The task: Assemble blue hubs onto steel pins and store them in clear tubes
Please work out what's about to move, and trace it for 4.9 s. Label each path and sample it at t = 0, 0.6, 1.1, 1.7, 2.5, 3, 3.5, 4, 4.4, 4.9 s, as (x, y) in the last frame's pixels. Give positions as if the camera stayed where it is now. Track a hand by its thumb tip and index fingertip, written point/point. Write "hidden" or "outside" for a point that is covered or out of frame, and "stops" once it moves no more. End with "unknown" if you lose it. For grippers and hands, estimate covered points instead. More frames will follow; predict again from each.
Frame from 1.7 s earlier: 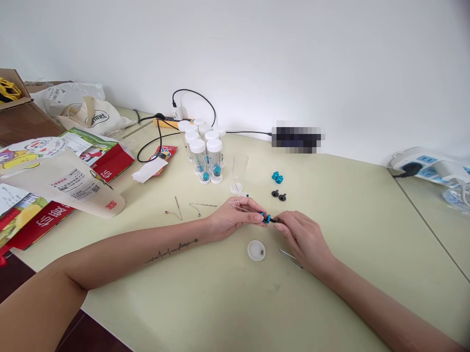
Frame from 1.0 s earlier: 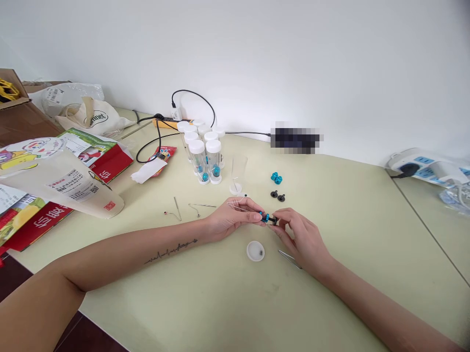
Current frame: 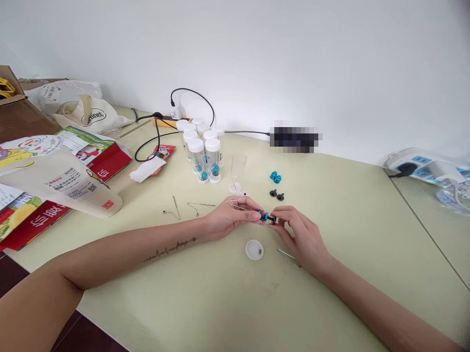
right hand: (275, 224)/(273, 219) (275, 224)/(274, 228) (274, 224)/(272, 221) (275, 225)/(274, 229) (276, 225)/(272, 221) (274, 226)/(273, 226) (275, 225)/(274, 230) (276, 224)/(272, 227) (274, 224)/(271, 219) (278, 225)/(276, 229)

